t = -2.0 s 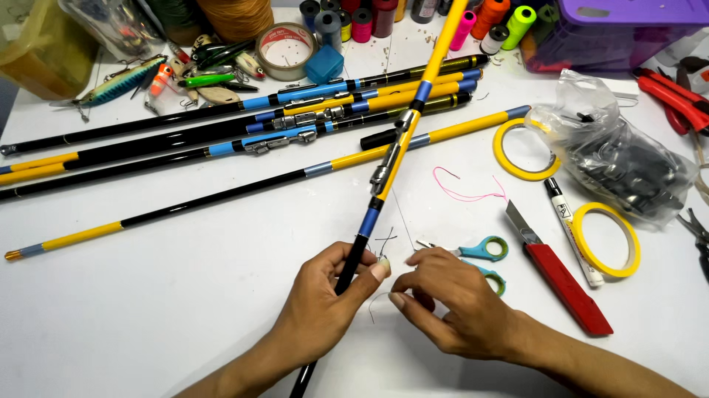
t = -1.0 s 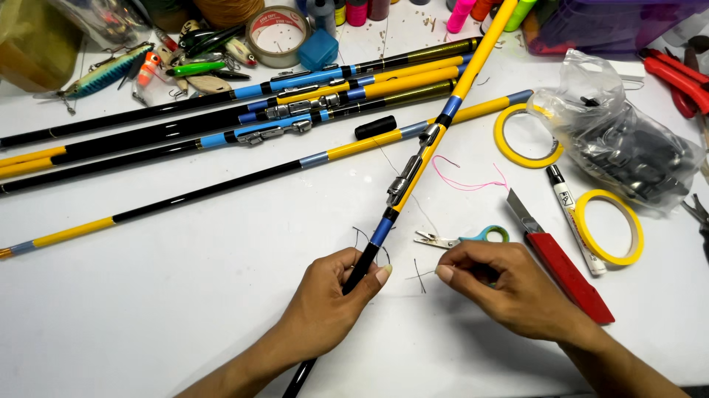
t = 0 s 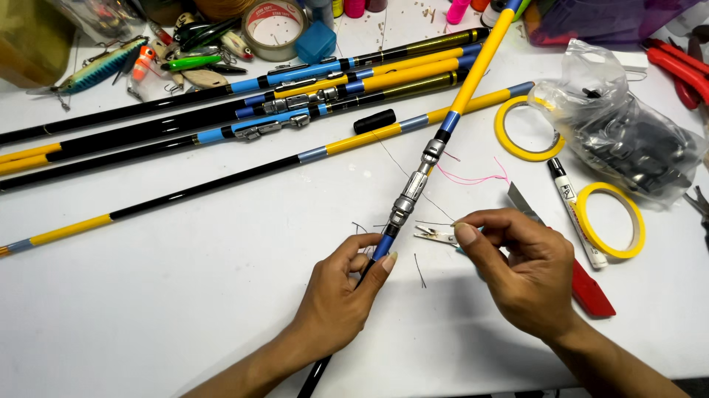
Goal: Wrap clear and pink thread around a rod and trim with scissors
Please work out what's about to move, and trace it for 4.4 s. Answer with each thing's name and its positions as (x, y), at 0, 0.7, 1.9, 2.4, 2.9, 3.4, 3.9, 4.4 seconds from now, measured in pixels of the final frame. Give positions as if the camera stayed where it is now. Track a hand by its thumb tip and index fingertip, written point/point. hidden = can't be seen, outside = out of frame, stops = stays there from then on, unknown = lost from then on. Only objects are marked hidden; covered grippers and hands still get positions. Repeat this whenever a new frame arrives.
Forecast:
yellow and black fishing rod with metal reel seat: (392, 229) (398, 243) (404, 238) (399, 241) (402, 241) (390, 243) (395, 247) (404, 252)
thin dark wrapping thread: (436, 207) (439, 211) (415, 245) (411, 253) (414, 253) (403, 262) (392, 224) (393, 225)
left hand: (390, 257)/(390, 248) (396, 272)/(388, 268) (400, 268)/(392, 231) (395, 269)/(392, 235) (399, 269)/(407, 243) (383, 236)/(393, 278) (384, 244)/(403, 265) (391, 252)/(409, 274)
right hand: (464, 230)/(461, 231) (433, 235)/(436, 228) (426, 259)/(424, 243) (423, 265)/(429, 256) (426, 265)/(437, 249) (421, 279)/(434, 231) (413, 259)/(392, 241) (410, 260)/(400, 257)

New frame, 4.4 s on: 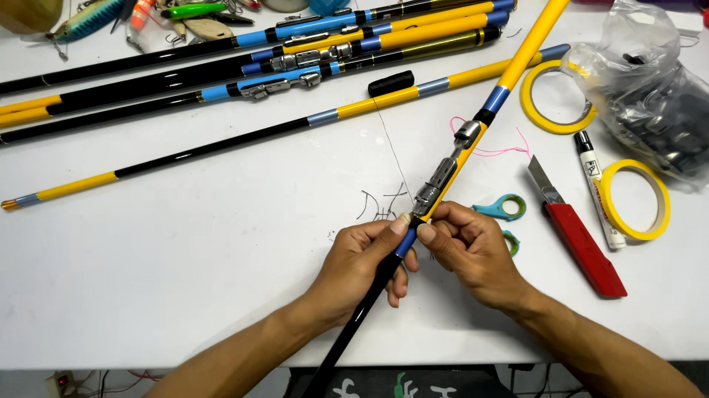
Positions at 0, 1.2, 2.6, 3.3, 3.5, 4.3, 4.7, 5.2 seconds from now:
thin dark wrapping thread: (407, 193) (405, 193) (439, 222) (432, 222) (433, 223) (436, 232) (432, 230) (430, 225)
left hand: (404, 221)/(420, 244) (408, 219)/(406, 230) (404, 210)/(406, 215) (397, 209)/(403, 212) (400, 212)/(404, 215) (409, 215)/(408, 226) (410, 214)/(404, 226) (408, 214)/(408, 220)
right hand: (422, 230)/(411, 227) (423, 232)/(425, 233) (458, 228)/(450, 211) (444, 229)/(437, 220) (441, 228)/(435, 218) (441, 238)/(443, 235) (437, 235)/(436, 233) (442, 226)/(431, 228)

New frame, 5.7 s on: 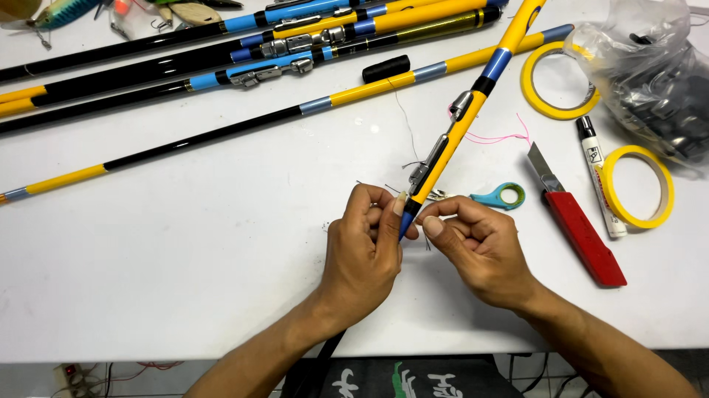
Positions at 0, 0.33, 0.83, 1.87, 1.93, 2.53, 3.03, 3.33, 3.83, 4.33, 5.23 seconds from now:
yellow and black fishing rod with metal reel seat: (412, 207) (419, 213) (424, 214) (413, 151) (410, 138) (413, 69) (398, 66) (396, 64) (390, 67) (386, 74) (390, 76)
thin dark wrapping thread: (422, 220) (434, 213) (418, 180) (404, 138) (401, 128) (404, 141) (413, 89) (411, 92) (409, 99) (404, 104) (405, 110)
left hand: (395, 203)/(398, 210) (402, 200)/(407, 211) (413, 200)/(418, 214) (403, 185)/(403, 151) (402, 174)/(399, 138) (401, 107)/(404, 71) (389, 100)/(390, 64) (390, 97)/(388, 62) (386, 92)/(387, 74) (383, 95)/(386, 84) (376, 91)/(392, 92)
right hand: (429, 222)/(417, 219) (433, 226)/(421, 200) (432, 221)/(421, 197) (416, 158)/(414, 144) (413, 147)/(412, 133) (413, 73)/(416, 69) (431, 85)/(419, 98) (427, 90)/(418, 106) (426, 106)/(423, 125) (421, 108)/(420, 128) (419, 112)/(421, 135)

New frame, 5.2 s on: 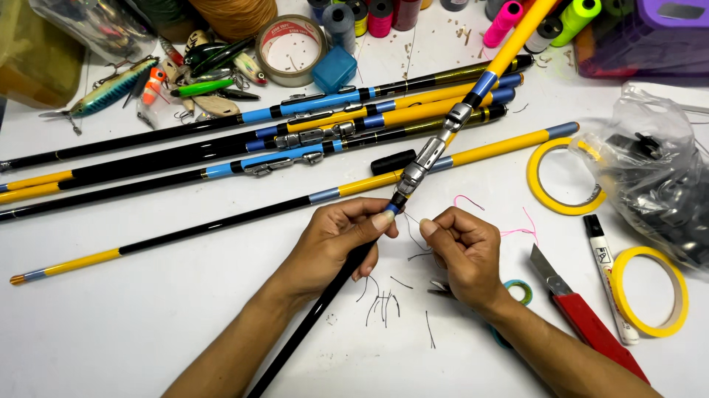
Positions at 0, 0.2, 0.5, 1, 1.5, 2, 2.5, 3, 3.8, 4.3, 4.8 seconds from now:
yellow and black fishing rod with metal reel seat: (399, 200) (401, 203) (399, 204) (396, 199) (394, 198) (400, 200) (402, 202) (399, 204) (400, 206) (407, 222) (409, 237)
thin dark wrapping thread: (413, 219) (414, 219) (412, 221) (412, 220) (410, 219) (412, 220) (414, 223) (413, 225) (415, 224) (419, 233) (420, 247)
left hand: (385, 218)/(401, 210) (385, 214)/(408, 213) (401, 236)/(393, 214) (384, 209)/(401, 220) (388, 219)/(392, 215) (389, 214)/(404, 214) (388, 215)/(405, 220) (394, 225)/(404, 221) (404, 240)/(394, 216) (400, 243)/(404, 242) (411, 270)/(396, 243)
right hand: (427, 223)/(428, 244) (427, 222)/(428, 244) (424, 226)/(426, 246) (427, 226)/(430, 248) (426, 228)/(430, 250) (426, 227)/(428, 249) (426, 229)/(428, 250) (426, 230)/(428, 251) (427, 230)/(429, 251) (429, 239)/(431, 262) (428, 255)/(431, 277)

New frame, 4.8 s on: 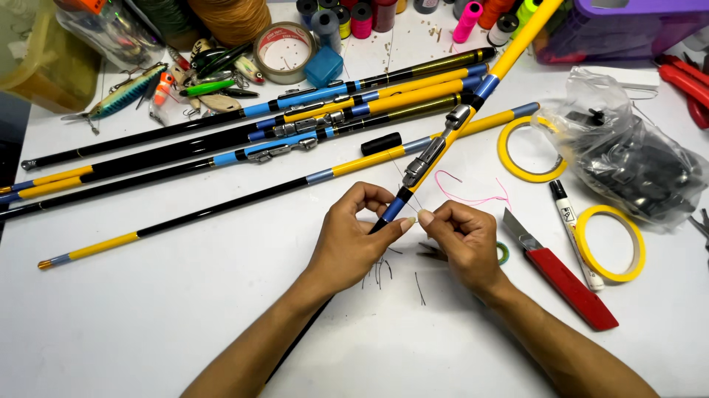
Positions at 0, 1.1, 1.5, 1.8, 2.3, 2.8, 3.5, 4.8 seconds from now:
yellow and black fishing rod with metal reel seat: (404, 195) (401, 200) (404, 206) (406, 209) (408, 210) (412, 215) (406, 212) (406, 211)
thin dark wrapping thread: (415, 208) (424, 218) (424, 222) (428, 225) stops
left hand: (407, 222)/(393, 203) (394, 214)/(404, 209) (406, 228)/(401, 221) (397, 221)/(410, 229) (405, 229)/(403, 229) (406, 232)/(415, 236) (397, 224)/(409, 228) (409, 237)/(404, 227)
right hand: (422, 214)/(427, 234) (437, 225)/(433, 226) (434, 226)/(433, 234) (439, 230)/(439, 239) (444, 229)/(443, 241) (440, 233)/(439, 245) stops

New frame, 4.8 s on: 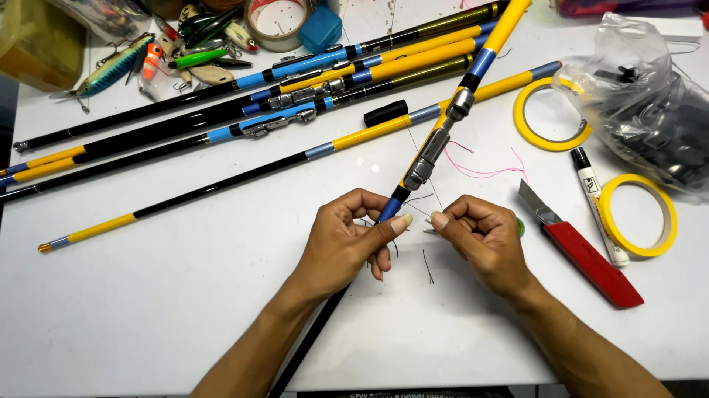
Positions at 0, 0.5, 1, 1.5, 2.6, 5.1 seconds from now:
yellow and black fishing rod with metal reel seat: (401, 193) (403, 198) (399, 197) (391, 193) (396, 198) (386, 208)
thin dark wrapping thread: (427, 213) (424, 215) (426, 216) (426, 215) (425, 216) (386, 160)
left hand: (404, 219)/(400, 211) (403, 218)/(408, 215) (404, 220)/(395, 214) (399, 225)/(384, 206) (390, 212)/(404, 217) (390, 219)/(394, 243)

